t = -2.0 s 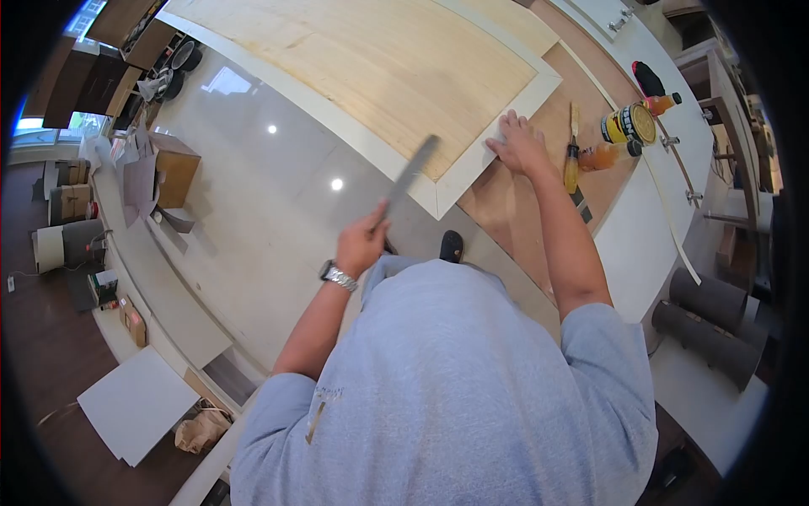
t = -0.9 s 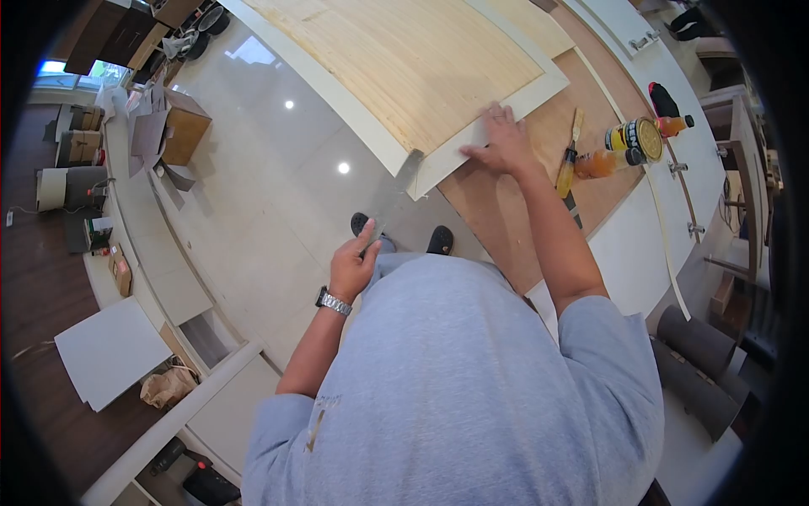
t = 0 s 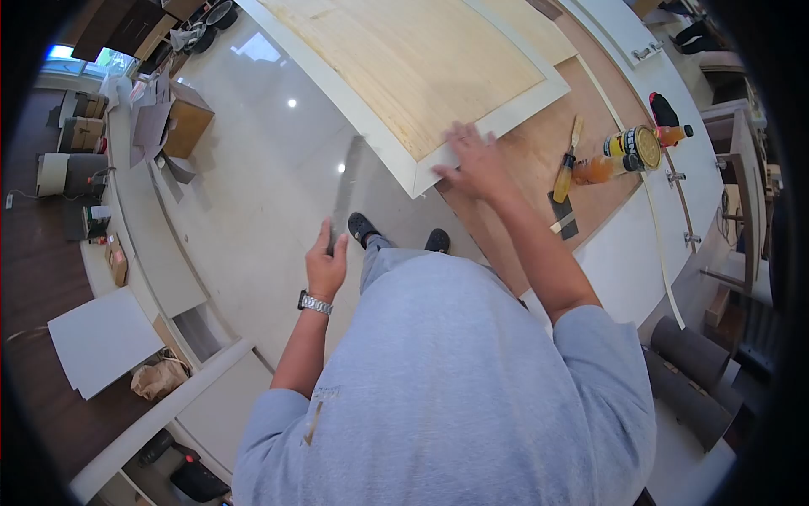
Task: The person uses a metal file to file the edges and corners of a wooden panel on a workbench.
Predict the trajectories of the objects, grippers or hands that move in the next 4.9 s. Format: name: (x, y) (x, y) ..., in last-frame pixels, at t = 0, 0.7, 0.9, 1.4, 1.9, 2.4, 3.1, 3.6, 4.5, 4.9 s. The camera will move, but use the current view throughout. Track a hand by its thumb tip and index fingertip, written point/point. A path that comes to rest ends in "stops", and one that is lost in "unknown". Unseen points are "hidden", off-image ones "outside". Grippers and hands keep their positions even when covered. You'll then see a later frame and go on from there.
metal file with black and yellow handle: (340, 209) (357, 223) (360, 219) (365, 212) (441, 156) (492, 177) (454, 199) (464, 229) (427, 182) (434, 178)
wooden panel with white border: (394, 48) (394, 48) (394, 48) (394, 48) (394, 48) (394, 48) (386, 38) (377, 46) (358, 56) (365, 57)
left hand: (344, 236)/(327, 216) (360, 254)/(343, 235) (363, 251)/(347, 232) (365, 249)/(352, 229) (420, 194)/(408, 158) (395, 174)/(389, 142) (391, 166)/(399, 174) (375, 176)/(386, 181) (347, 192)/(350, 178) (353, 197)/(333, 172)
right hand: (437, 170)/(451, 131) (424, 197)/(424, 197) (451, 182)/(453, 176) (452, 180)/(452, 175) (448, 181)/(440, 179) (485, 196)/(488, 197) (455, 229)/(465, 207) (466, 259)/(476, 236) (428, 212)/(434, 189) (434, 216)/(440, 194)

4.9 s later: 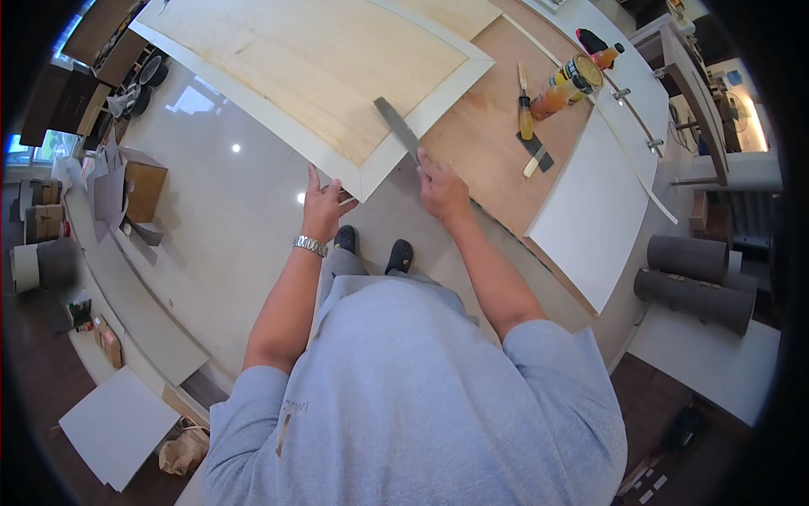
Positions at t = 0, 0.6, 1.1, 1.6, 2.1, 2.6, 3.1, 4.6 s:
metal file with black and yellow handle: (411, 143) (413, 189) (403, 170) (388, 154) (387, 198) (377, 189) (365, 173) (416, 185)
left hand: (339, 181)/(311, 166) (337, 180)/(307, 168) (337, 180)/(309, 168) (337, 181)/(309, 167) (336, 181)/(309, 167) (328, 183)/(308, 169) (319, 180)/(309, 173) (377, 243)/(383, 212)
right hand: (422, 179)/(421, 156) (424, 213)/(421, 191) (415, 203)/(411, 180) (400, 192)/(396, 171) (404, 231)/(398, 209) (394, 225)/(389, 202) (384, 209)/(377, 187) (426, 218)/(426, 196)

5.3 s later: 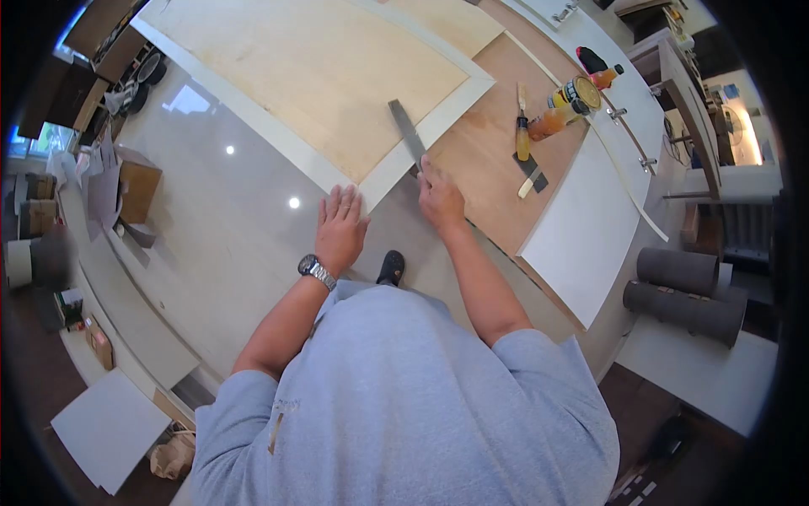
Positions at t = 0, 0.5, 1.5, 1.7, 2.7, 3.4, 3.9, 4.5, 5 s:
metal file with black and yellow handle: (416, 148) (419, 153) (399, 220) (383, 181) (370, 226) (393, 169) (414, 175) (413, 210) (406, 188)
wooden panel with white border: (316, 70) (312, 71) (310, 91) (311, 92) (309, 93) (305, 83) (310, 75) (309, 81) (299, 92)
left hand: (365, 220)/(353, 193) (348, 193)/(354, 196) (332, 206)/(342, 206) (325, 207)/(340, 206) (318, 207)/(338, 205) (328, 208)/(339, 208) (345, 217)/(345, 210) (330, 225)/(330, 222) (313, 233)/(315, 228)
right hand: (420, 177)/(422, 158) (423, 184)/(426, 163) (410, 244)/(407, 223) (399, 220)/(394, 199) (390, 252)/(382, 232) (405, 201)/(402, 179) (423, 207)/(424, 187) (423, 239)/(422, 219) (415, 218)/(415, 199)

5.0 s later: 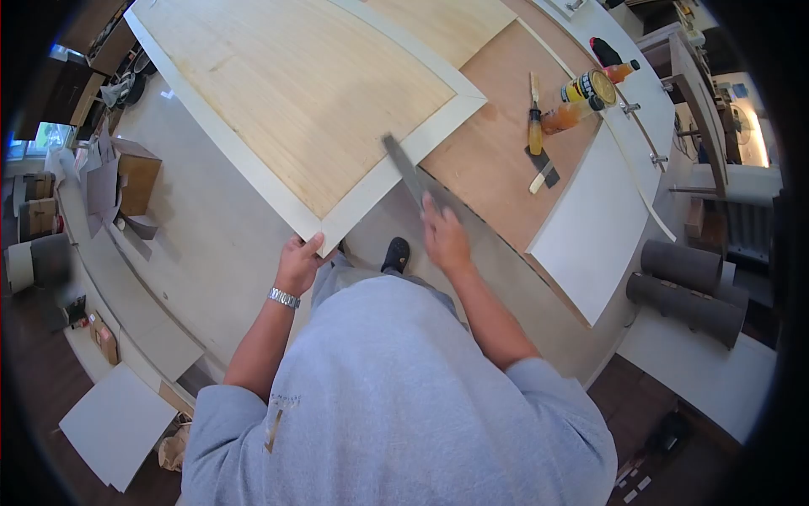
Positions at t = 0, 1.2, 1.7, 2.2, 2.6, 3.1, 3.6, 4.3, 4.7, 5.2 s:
metal file with black and yellow handle: (415, 183) (436, 181) (409, 168) (394, 165) (393, 166) (393, 214) (379, 186) (376, 191) (448, 177) (431, 197)
wooden panel with white border: (301, 82) (289, 94) (297, 100) (300, 94) (295, 91) (298, 93) (303, 97) (306, 91) (318, 76) (318, 76)
left hand: (318, 231)/(320, 225) (320, 232)/(320, 225) (326, 227)/(327, 220) (337, 218)/(339, 213) (337, 217)/(339, 210) (336, 215)/(338, 208) (337, 216)/(340, 210) (334, 218)/(336, 212) (383, 232)/(363, 188) (389, 213)/(380, 174)
right hand: (424, 215)/(424, 194) (438, 210)/(443, 189) (420, 203)/(418, 182) (407, 202)/(405, 179) (406, 205)/(403, 182) (406, 246)/(402, 223) (395, 221)/(392, 199) (397, 226)/(392, 204) (448, 211)/(455, 190) (440, 233)/(442, 210)

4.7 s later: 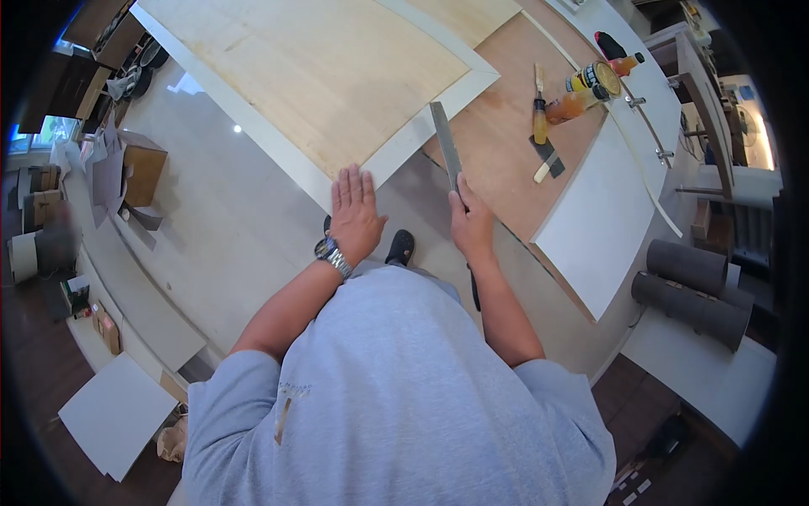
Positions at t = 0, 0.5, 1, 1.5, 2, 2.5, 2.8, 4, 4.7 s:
metal file with black and yellow handle: (451, 162) (434, 182) (421, 177) (403, 159) (408, 126) (406, 148) (406, 136) (464, 176) (330, 176)
left hand: (386, 217)/(365, 172) (391, 198)/(382, 158) (368, 193)/(359, 155) (363, 194)/(357, 157) (359, 193)/(358, 157) (360, 190)/(359, 155) (358, 193)/(357, 157) (433, 231)/(450, 203) (337, 212)/(330, 203)
right hand: (451, 196)/(458, 175) (443, 219)/(445, 195) (432, 214)/(430, 193) (416, 195)/(414, 175) (415, 155)/(415, 137) (417, 181)/(416, 160) (418, 173)/(416, 152) (465, 202)/(477, 180) (408, 145)/(422, 115)

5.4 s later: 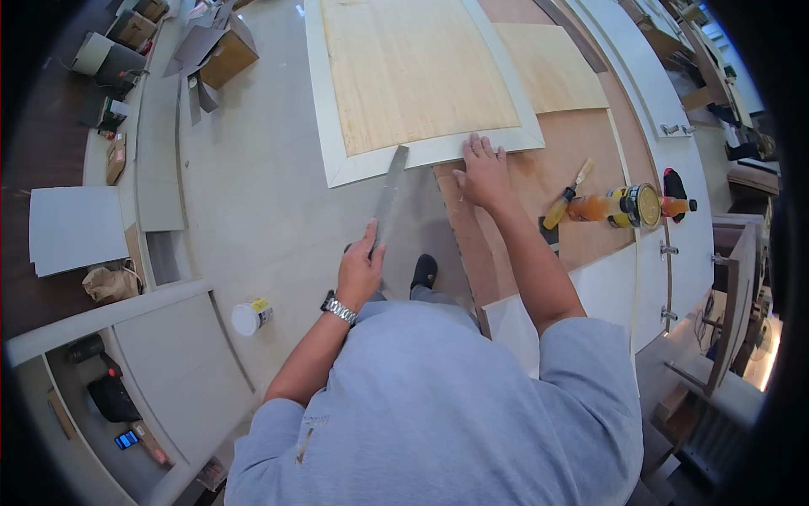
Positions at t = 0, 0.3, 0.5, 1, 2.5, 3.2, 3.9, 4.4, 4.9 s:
metal file with black and yellow handle: (383, 213) (418, 170) (391, 192) (412, 188) (431, 180) (453, 145) (416, 181) (427, 170) (435, 150)
left hand: (384, 247)/(373, 218) (416, 204)/(410, 178) (397, 223)/(389, 198) (410, 227)/(405, 199) (433, 218)/(427, 192) (452, 181)/(448, 158) (419, 219)/(413, 194) (430, 207)/(422, 184) (439, 186)/(431, 161)
right hand: (459, 172)/(469, 141) (473, 174)/(470, 142) (475, 173)/(469, 140) (490, 173)/(487, 141) (502, 169)/(498, 140) stops

